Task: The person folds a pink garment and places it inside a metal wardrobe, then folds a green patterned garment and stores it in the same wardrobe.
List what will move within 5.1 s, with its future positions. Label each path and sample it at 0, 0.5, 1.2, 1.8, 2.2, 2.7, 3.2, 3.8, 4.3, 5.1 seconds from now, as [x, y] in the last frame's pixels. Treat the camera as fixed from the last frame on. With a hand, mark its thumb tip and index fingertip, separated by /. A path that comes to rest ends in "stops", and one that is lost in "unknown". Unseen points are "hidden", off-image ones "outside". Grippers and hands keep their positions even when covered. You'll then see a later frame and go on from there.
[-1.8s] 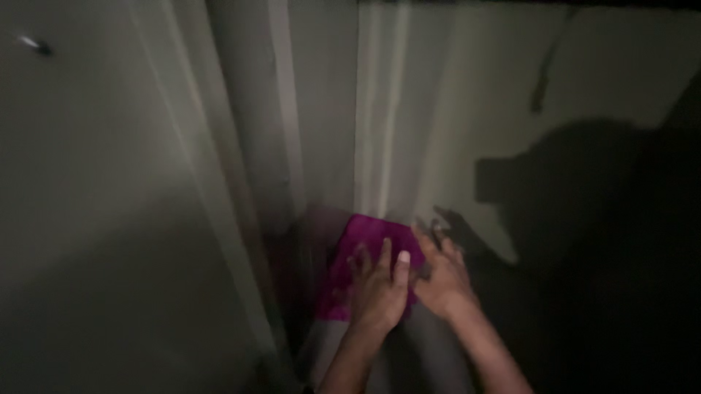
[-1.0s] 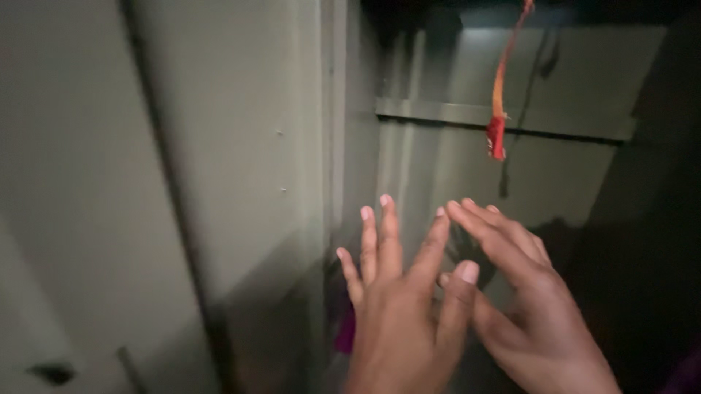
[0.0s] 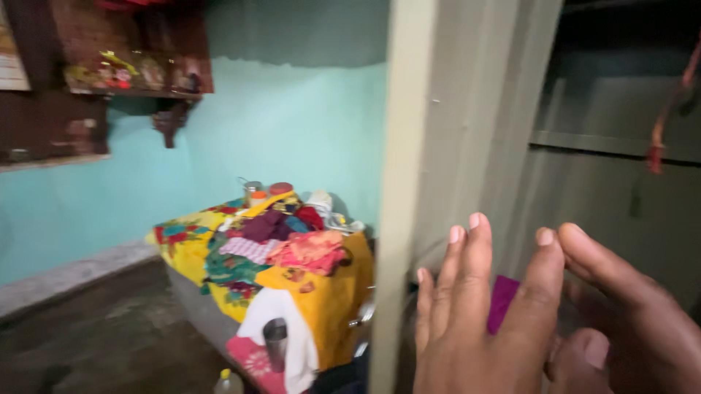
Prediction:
left hand: [599, 336]/[545, 237] outside/[132, 279] outside outside outside outside outside outside outside outside
right hand: [576, 311]/[573, 237] [179, 367]/[200, 269] outside outside outside outside outside outside outside outside

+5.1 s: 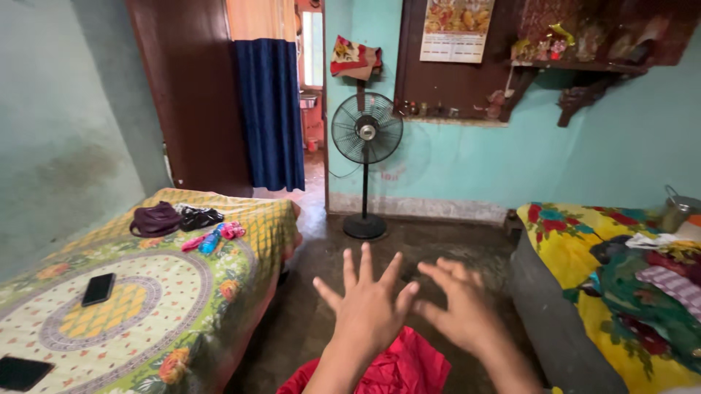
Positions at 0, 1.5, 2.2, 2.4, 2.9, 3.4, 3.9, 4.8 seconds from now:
bright pink garment: [394, 370] [436, 347] [424, 356] [442, 345] [513, 317] [565, 319] [539, 331] [499, 298]
left hand: [414, 289]/[397, 256] [399, 315]/[415, 331] [439, 351]/[433, 325] [425, 344]/[423, 336] [435, 340]/[424, 339] [475, 333]/[497, 358] [447, 288]/[486, 293] [478, 264]/[515, 262]
right hand: [417, 306]/[422, 262] [460, 338]/[461, 318] [437, 365]/[428, 341] [474, 339]/[465, 320] [584, 308]/[570, 283] [664, 306]/[639, 278] [624, 321]/[623, 295] [557, 288]/[555, 272]

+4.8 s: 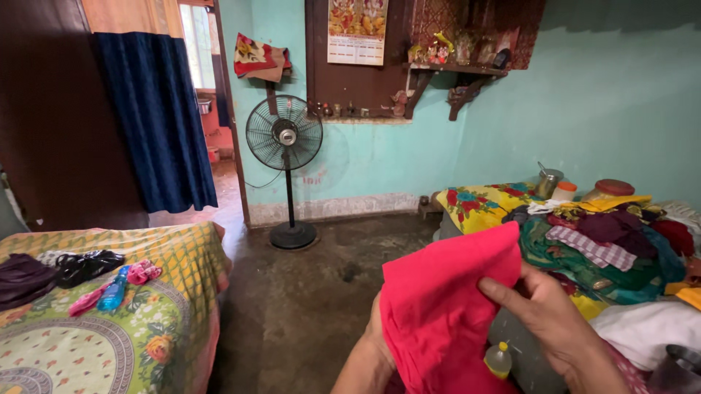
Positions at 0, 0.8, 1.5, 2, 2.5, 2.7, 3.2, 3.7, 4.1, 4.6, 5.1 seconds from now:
bright pink garment: [447, 309] [496, 296] [499, 293] [491, 306] [521, 286] [528, 280] [495, 277] [495, 272] [480, 285] [473, 273] [500, 259]
left hand: [415, 272]/[447, 265] [429, 235]/[427, 230] [439, 242]/[486, 258] [426, 260]/[492, 259] [460, 201]/[528, 208] [472, 207]/[514, 218] [430, 197]/[451, 199] [400, 193]/[440, 201] [440, 219]/[461, 223] [357, 199]/[378, 195] [300, 174]/[318, 167]
right hand: [486, 283]/[479, 267] [564, 210]/[539, 201] [582, 210]/[553, 203] [540, 232]/[538, 214] [614, 210]/[537, 220] [652, 211]/[575, 196] [586, 215]/[558, 206] [649, 235]/[627, 205] [516, 275]/[498, 263] [601, 235]/[574, 227] outside/[691, 179]

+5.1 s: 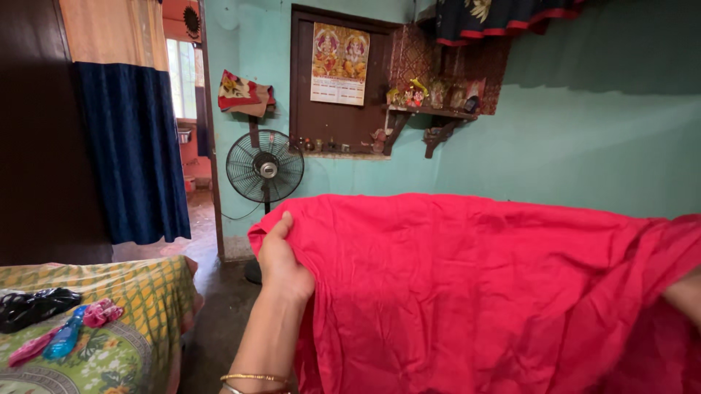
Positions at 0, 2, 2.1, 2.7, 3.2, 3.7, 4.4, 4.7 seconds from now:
bright pink garment: [482, 295] [540, 312] [551, 317] [583, 306] [650, 316] [612, 303] [581, 285] [525, 297]
left hand: [290, 214]/[308, 207] [348, 200]/[338, 196] [418, 199]/[410, 192] [621, 222]/[578, 181] [576, 305]/[556, 264] [470, 283]/[467, 265] [436, 177]/[430, 167] [455, 193]/[441, 193]
right hand: [666, 227]/[640, 218] outside outside [599, 225]/[595, 192] outside outside outside [628, 229]/[632, 228]

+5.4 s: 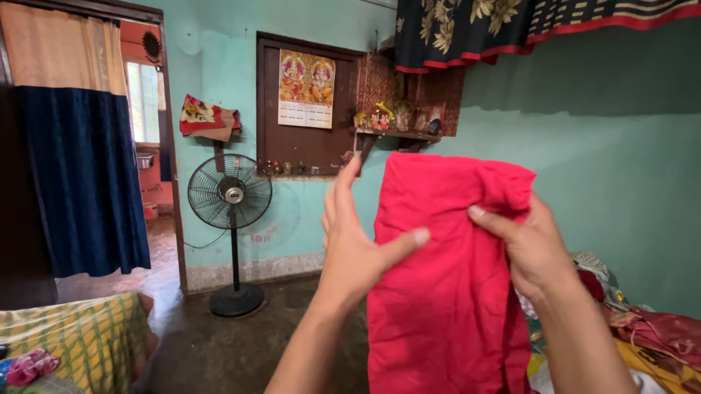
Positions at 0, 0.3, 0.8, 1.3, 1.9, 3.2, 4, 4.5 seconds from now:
bright pink garment: [447, 279] [442, 282] [447, 260] [466, 266] [442, 352] [431, 317] [460, 302] [559, 336]
left hand: [413, 234]/[355, 172] [425, 309]/[424, 275] [410, 337]/[420, 311] [403, 359]/[419, 345] [388, 356]/[405, 348] [409, 379]/[353, 260] [414, 337]/[409, 263] outside/[475, 281]
right hand: [474, 211]/[477, 186] [474, 219]/[474, 195] [488, 171]/[496, 143] [502, 168]/[519, 154] [460, 258]/[470, 228] [417, 313]/[415, 290] [477, 347]/[536, 276] [590, 373]/[593, 327]

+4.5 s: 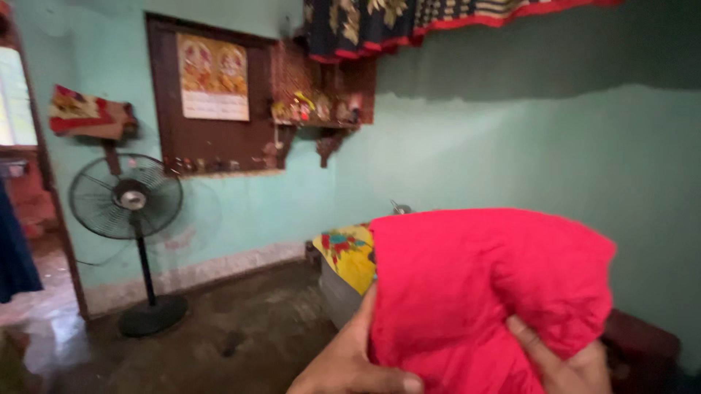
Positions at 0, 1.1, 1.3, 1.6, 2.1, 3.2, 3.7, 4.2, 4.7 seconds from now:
bright pink garment: [482, 301] outside outside outside outside outside outside outside outside
left hand: [418, 375]/[409, 260] outside outside outside outside outside outside outside outside/[690, 369]
right hand: [508, 329]/[511, 289] outside outside outside outside outside outside outside outside

